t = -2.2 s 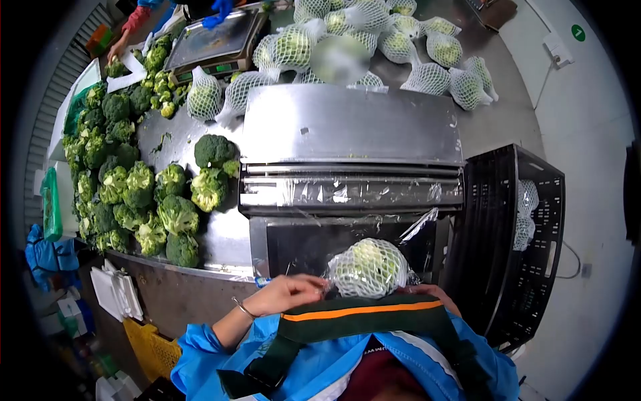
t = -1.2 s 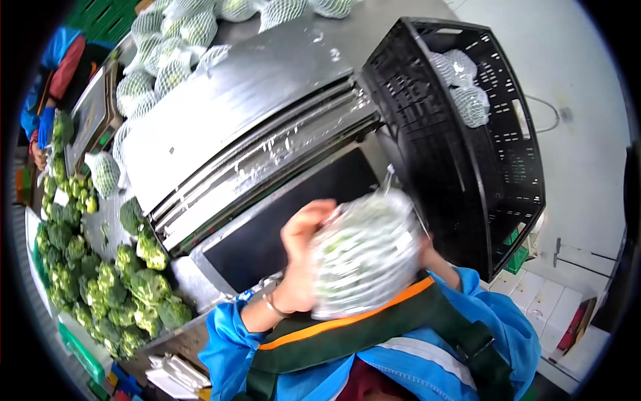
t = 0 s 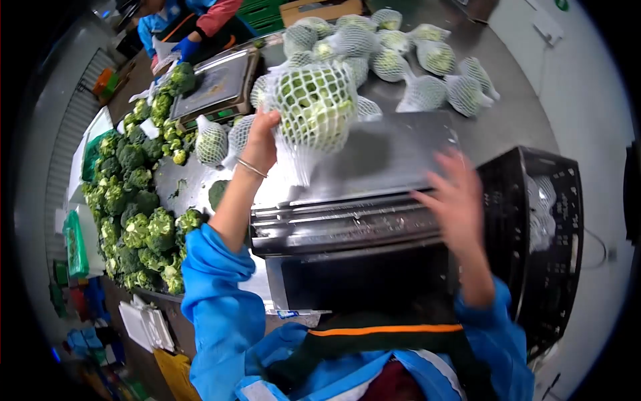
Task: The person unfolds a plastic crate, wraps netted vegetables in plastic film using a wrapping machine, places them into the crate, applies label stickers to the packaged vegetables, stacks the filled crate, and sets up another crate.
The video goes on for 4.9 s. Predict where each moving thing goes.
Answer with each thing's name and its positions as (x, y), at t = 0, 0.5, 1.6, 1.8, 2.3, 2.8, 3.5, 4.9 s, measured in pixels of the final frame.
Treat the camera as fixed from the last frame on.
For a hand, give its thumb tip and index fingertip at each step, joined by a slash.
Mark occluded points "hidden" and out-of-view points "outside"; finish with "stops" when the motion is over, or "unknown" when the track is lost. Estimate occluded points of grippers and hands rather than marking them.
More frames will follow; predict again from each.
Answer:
broccoli in white foam net: (312, 108) (368, 149) (386, 188) (387, 285) (375, 288) (383, 335) (539, 227) hidden
clear plastic wrapping film: (351, 223) (368, 220) (385, 209) (376, 242) (362, 219) (362, 219) (362, 219) (372, 220)
left hand: (277, 116)/(284, 100) (290, 224)/(271, 216) (349, 216)/(349, 165) (347, 303)/(353, 266) (302, 274)/(310, 280) (371, 320)/(372, 317) (390, 140)/(383, 117) (298, 223)/(275, 209)
right hand: (457, 189)/(459, 167) (442, 195)/(456, 193) (405, 219)/(396, 172) (419, 298)/(408, 269) (452, 283)/(442, 290) (411, 353)/(403, 347) (526, 232)/(519, 234) (444, 209)/(455, 208)

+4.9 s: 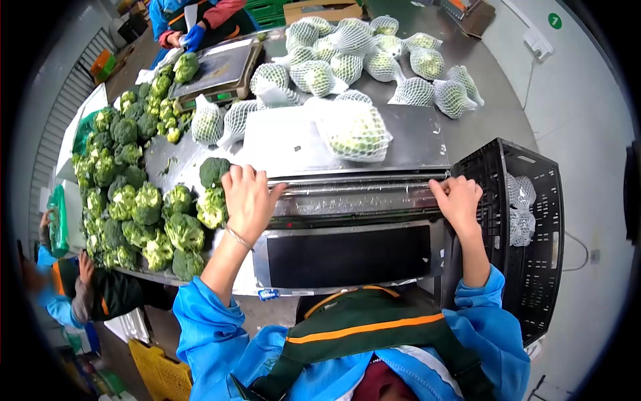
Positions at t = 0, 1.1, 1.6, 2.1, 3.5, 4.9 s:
broccoli in white foam net: (354, 131) (363, 145) (368, 270) (360, 307) (520, 238) hidden
broccoli in white foam net: (277, 97) (277, 97) (277, 97) hidden (275, 96) (345, 118)
clear plastic wrapping film: (359, 198) (357, 175) (354, 240) (353, 204) (353, 204) (363, 139)
left hand: (290, 189)/(270, 173) (336, 174)/(336, 123) (309, 277)/(319, 278) (333, 299)/(333, 300) (280, 99)/(281, 83) (274, 91)/(288, 91)
right hand: (427, 187)/(437, 187) (390, 173)/(375, 143) (417, 286)/(411, 287) (382, 308)/(383, 304) (508, 245)/(513, 241) (455, 89)/(442, 88)

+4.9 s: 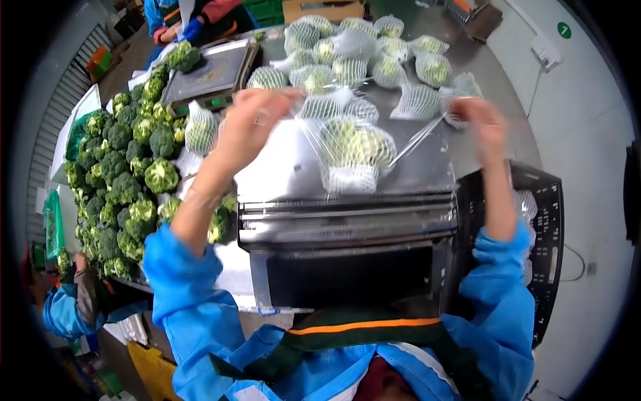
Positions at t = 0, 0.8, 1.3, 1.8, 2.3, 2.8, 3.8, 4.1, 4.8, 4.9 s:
broccoli in white foam net: (355, 150) (370, 295) (367, 313) (369, 340) (529, 306) (518, 273) stops
broccoli in white foam net: hidden hidden hidden hidden hidden hidden (275, 67) (278, 64) (367, 156) (374, 159)
clear plastic wrapping film: (366, 150) (354, 255) (372, 222) (372, 222) (372, 222) (372, 222) (372, 222) (372, 222) (372, 222) (363, 226)
left hand: (273, 117)/(290, 116) (325, 316)/(330, 287) (278, 287)/(286, 295) (360, 320)/(365, 316) (434, 260)/(440, 234) (333, 105)/(317, 84) (299, 90)/(276, 48) (302, 77)/(280, 44) (319, 219)/(331, 177) (293, 231)/(278, 213)
right hand: (474, 116)/(460, 114) (409, 305)/(398, 294) (442, 293)/(438, 300) (394, 339)/(385, 332) (545, 311)/(537, 294) (519, 271)/(525, 275) (503, 262)/(515, 254) (503, 258)/(515, 252) (426, 207)/(437, 189) (438, 214)/(447, 210)

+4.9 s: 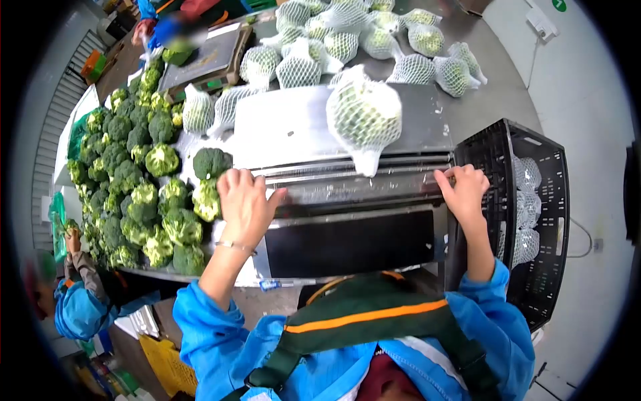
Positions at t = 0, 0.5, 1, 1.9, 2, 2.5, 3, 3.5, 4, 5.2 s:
broccoli in white foam net: (364, 117) (364, 117) (364, 117) (360, 115) (363, 131) (364, 259) (363, 295) (434, 288) (523, 261) (526, 277)
broccoli in white foam net: (229, 104) (229, 104) (229, 104) (229, 104) (229, 104) (229, 104) hidden hidden hidden (342, 127)
clear plastic wrapping film: (359, 187) (381, 187) (392, 170) (358, 154) (359, 169) (354, 235) (350, 188) stops
left hand: (285, 192)/(269, 174) (187, 233)/(202, 241) (325, 197)/(321, 184) (333, 139)/(340, 87) (331, 163)/(340, 107) (311, 267)/(321, 274) (336, 294)/(337, 292) (410, 256)/(417, 230) (208, 119)/(200, 112) (331, 160)/(312, 107)
right hand: (435, 172)/(444, 169) (483, 178)/(483, 180) (477, 142)/(470, 148) (385, 143)/(382, 109) (395, 161)/(386, 127) (421, 274)/(413, 280) (388, 294)/(379, 293) (463, 281)/(428, 242) (521, 281)/(535, 283) (339, 131)/(342, 97)

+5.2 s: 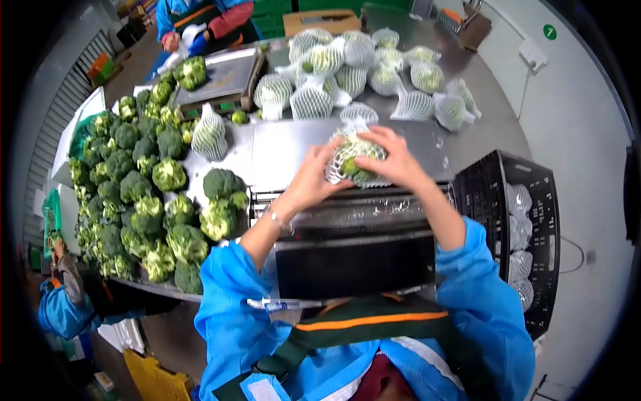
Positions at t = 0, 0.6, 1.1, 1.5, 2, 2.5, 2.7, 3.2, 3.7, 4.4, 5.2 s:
broccoli in white foam net: (357, 157) (360, 157) (360, 157) (360, 157) (360, 157) (360, 157) (360, 157) (360, 157) (360, 157) (377, 178) (374, 284)
clear plastic wrapping film: (356, 213) (359, 215) (358, 212) (364, 213) (352, 214) (352, 215) (351, 214) (351, 214) (359, 234) (368, 206) (355, 214)
left hand: (350, 186)/(336, 137) (297, 215)/(287, 222) (302, 208)/(295, 209) (297, 211)/(289, 215) (302, 207)/(294, 208) (299, 207)/(291, 210) (299, 207)/(291, 211) (298, 205)/(290, 207) (274, 242)/(276, 255) (347, 196)/(351, 152) (299, 263)/(308, 275)
right hand: (360, 160)/(362, 130) (423, 210)/(426, 213) (431, 201)/(422, 193) (440, 193)/(437, 191) (416, 202)/(415, 200) (417, 205)/(414, 199) (412, 202)/(412, 199) (409, 203)/(410, 200) (445, 231)/(444, 230) (393, 188)/(386, 153) (441, 271)/(435, 279)

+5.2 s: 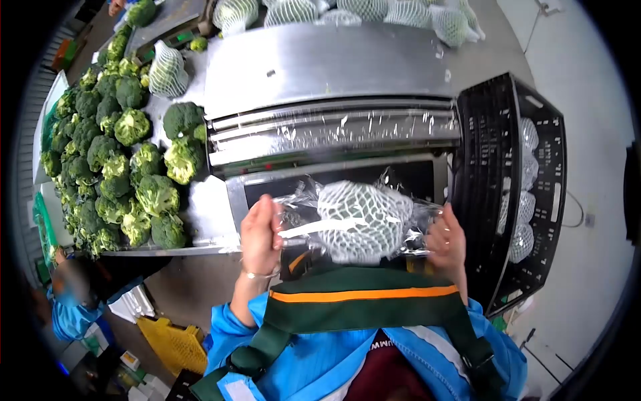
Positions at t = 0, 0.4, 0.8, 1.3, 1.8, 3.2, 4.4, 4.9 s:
broccoli in white foam net: (362, 222) (343, 251) (476, 276) (501, 209) hidden hidden hidden hidden
broccoli in white foam net: (167, 72) (167, 72) (167, 72) (167, 72) (165, 70) (334, 56) (365, 214) (353, 245)
clear plastic wrapping film: (335, 130) (335, 130) (335, 130) (335, 130) (335, 130) (342, 131) (335, 165) (334, 132)
left hand: (267, 201)/(279, 215) (330, 257)/(327, 244) (470, 258)/(473, 240) (365, 110)/(367, 87) (170, 70)/(137, 73) (267, 132)/(257, 143) (302, 249)/(314, 219) (247, 235)/(255, 247)
right hand: (444, 207)/(437, 218) (351, 254)/(346, 241) (491, 278)/(473, 249) (490, 202)/(490, 202) (516, 215)/(513, 218) (417, 126)/(427, 133) (420, 221)/(402, 222) (434, 223)/(426, 232)

